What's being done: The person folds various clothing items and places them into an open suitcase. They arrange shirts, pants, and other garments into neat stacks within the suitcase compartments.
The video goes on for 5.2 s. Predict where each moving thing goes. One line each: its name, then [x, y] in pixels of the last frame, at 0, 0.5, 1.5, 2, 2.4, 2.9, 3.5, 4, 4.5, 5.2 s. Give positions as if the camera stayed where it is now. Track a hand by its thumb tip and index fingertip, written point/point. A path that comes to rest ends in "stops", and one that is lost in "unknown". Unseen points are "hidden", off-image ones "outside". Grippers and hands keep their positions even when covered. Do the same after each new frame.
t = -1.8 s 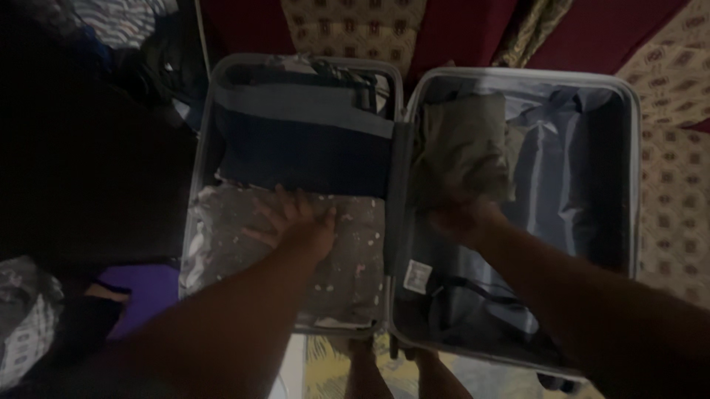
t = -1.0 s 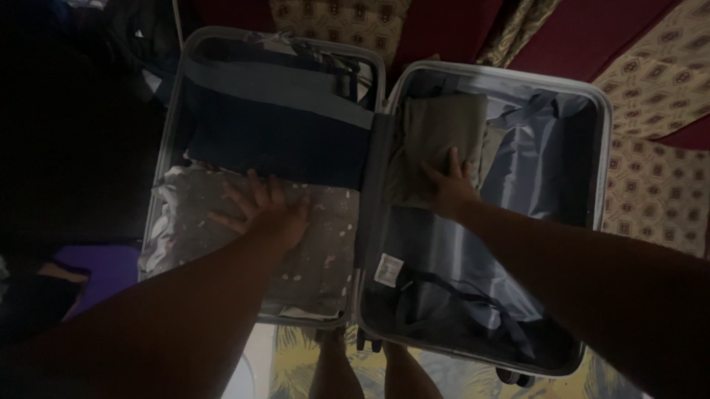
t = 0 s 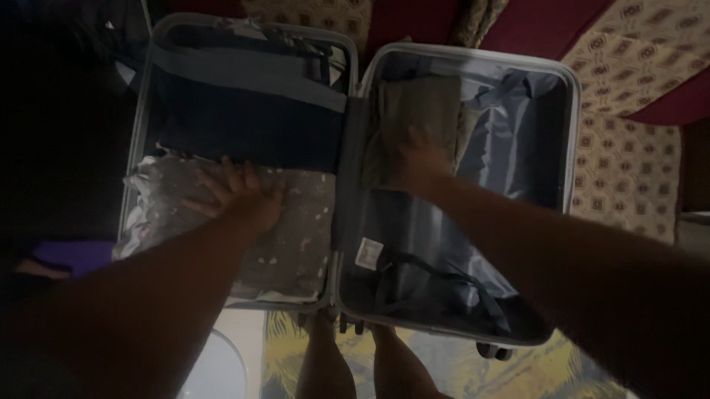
left hand: [285, 182]/[246, 159] [225, 204]/[181, 180] [232, 201]/[187, 186] [232, 265]/[182, 193] [220, 305]/[194, 204] [214, 296]/[195, 200] [214, 292]/[192, 193] [214, 293]/[189, 195] [210, 291]/[198, 195] [211, 226]/[173, 157]
right hand: [392, 181]/[389, 151] [262, 259]/[246, 209] [268, 287]/[227, 205] [262, 274]/[223, 205] [258, 300]/[233, 207] [258, 291]/[235, 200] [260, 290]/[248, 226] [252, 295]/[239, 204] [247, 291]/[234, 198] [271, 205]/[272, 164]

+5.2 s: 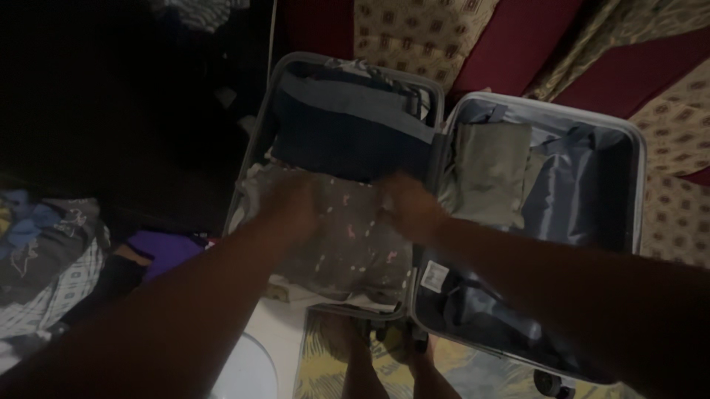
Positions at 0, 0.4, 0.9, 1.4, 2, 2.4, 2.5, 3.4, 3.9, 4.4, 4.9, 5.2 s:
left hand: [328, 223]/[310, 164] [352, 171]/[355, 93] [361, 166]/[366, 82] [364, 157]/[367, 76] [364, 160]/[370, 79] [361, 168]/[372, 89] [360, 172]/[376, 97] [319, 286]/[325, 205] stops
right hand: [377, 215]/[379, 181] [383, 170]/[381, 96] [381, 164]/[380, 84] [378, 157]/[380, 78] [378, 159]/[379, 81] [381, 162]/[381, 84] [382, 166]/[383, 88] [354, 288]/[335, 209] [348, 282]/[333, 201] [347, 283]/[333, 202] stops

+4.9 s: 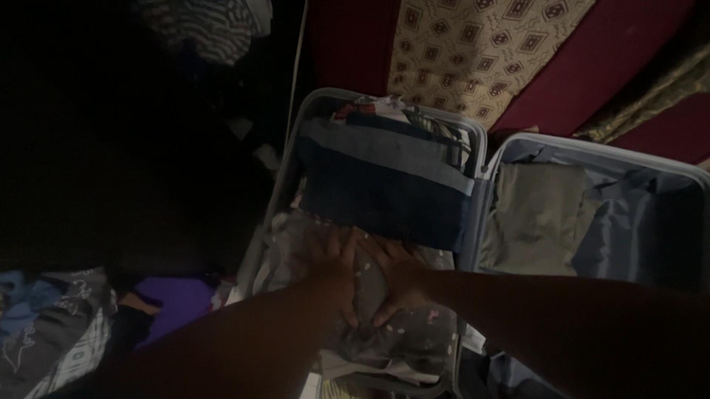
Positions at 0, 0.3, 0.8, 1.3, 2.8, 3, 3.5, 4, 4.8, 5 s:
left hand: [353, 328]/[354, 228] [351, 330]/[356, 230] [347, 329]/[357, 233] [386, 351]/[373, 250] [362, 341]/[354, 236] [364, 332]/[355, 229] [364, 332]/[353, 230] [360, 332]/[352, 231] [365, 340]/[353, 233] [368, 345]/[353, 234]
right hand: [379, 329]/[360, 233] [378, 329]/[360, 233] [375, 329]/[363, 234] [387, 354]/[406, 261] [418, 362]/[428, 281] [415, 351]/[426, 265] [410, 350]/[419, 256] [405, 351]/[416, 257] [405, 351]/[425, 254] [408, 357]/[426, 257]

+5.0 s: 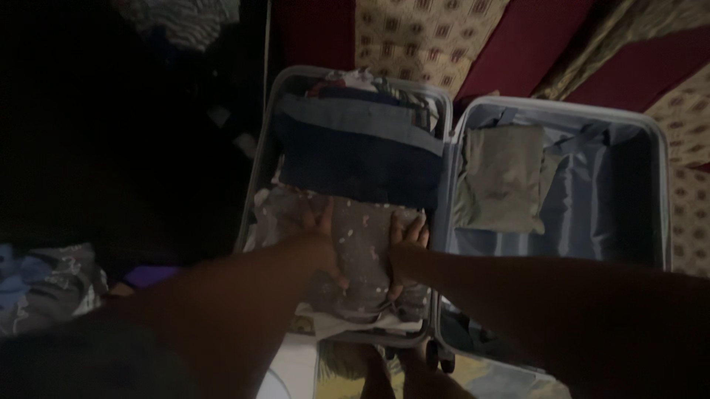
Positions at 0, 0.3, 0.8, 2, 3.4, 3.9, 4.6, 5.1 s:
open grey hard-shell suitcase: [442, 224] [442, 224] [442, 224] [442, 224] [442, 224] [442, 224] [441, 213] [504, 192]
left hand: [347, 289]/[327, 196] [346, 277]/[330, 199] [359, 267]/[336, 198] [358, 277]/[349, 214] [334, 273]/[332, 215] [389, 261]/[407, 213] [445, 205]/[430, 195] [508, 198]/[491, 194]
right hand: [385, 301]/[396, 213] [390, 282]/[395, 208] [391, 241]/[391, 214] [389, 271]/[380, 202] [429, 284]/[447, 243] [500, 294]/[518, 273] [688, 272]/[692, 270] outside

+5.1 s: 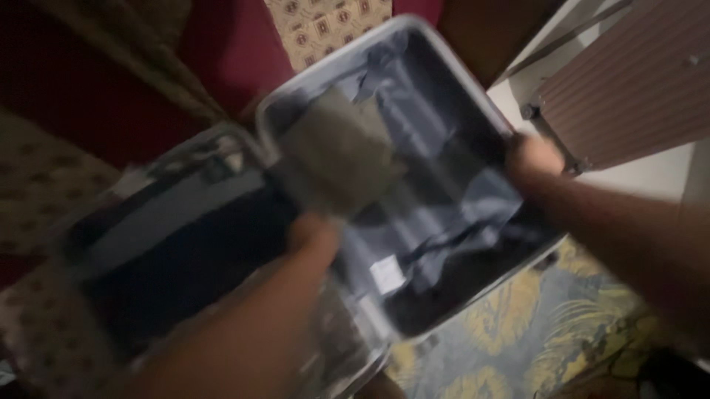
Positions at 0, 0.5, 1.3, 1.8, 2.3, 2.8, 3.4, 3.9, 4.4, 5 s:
open grey hard-shell suitcase: [316, 231] [305, 267] [325, 266] stops
left hand: [330, 224]/[317, 230] [319, 275]/[311, 253] outside/[227, 353] outside/[260, 348] outside/[250, 352] outside/[260, 385] outside/[247, 342] outside/[259, 343] outside/[250, 338] outside/[251, 337]
right hand: [510, 146]/[513, 146] [401, 245]/[395, 231] outside/[281, 357] outside/[284, 390] outside/[280, 375] outside/[244, 398] outside/[280, 347] outside/[278, 358] outside/[297, 328] outside/[285, 332]

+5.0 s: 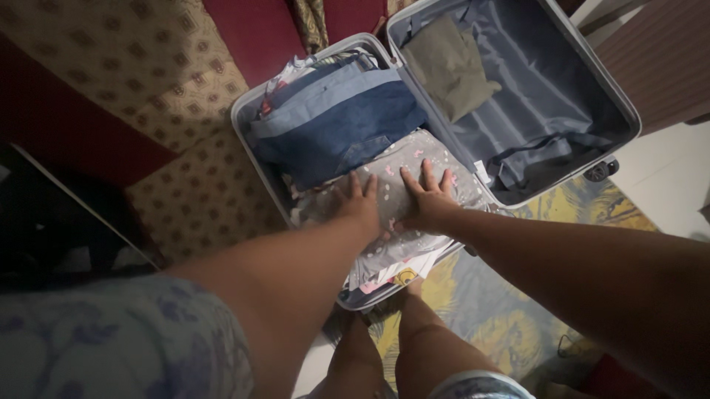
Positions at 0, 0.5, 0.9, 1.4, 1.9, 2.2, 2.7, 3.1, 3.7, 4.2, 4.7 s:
left hand: [388, 237]/[371, 175] [389, 236]/[372, 173] [388, 235]/[371, 172] [374, 177]/[345, 119] [348, 151]/[327, 97] [341, 144]/[334, 96] [347, 138]/[330, 91] [384, 232]/[361, 168] [394, 239]/[365, 173] [385, 261]/[361, 185] [388, 267]/[372, 202]
right hand: [398, 233]/[402, 171] [399, 231]/[401, 168] [400, 229]/[400, 168] [391, 157]/[394, 114] [370, 149]/[349, 105] [375, 145]/[352, 102] [368, 135]/[354, 95] [391, 230]/[382, 168] [392, 237]/[381, 166] [410, 238]/[428, 183] [409, 240]/[448, 173]

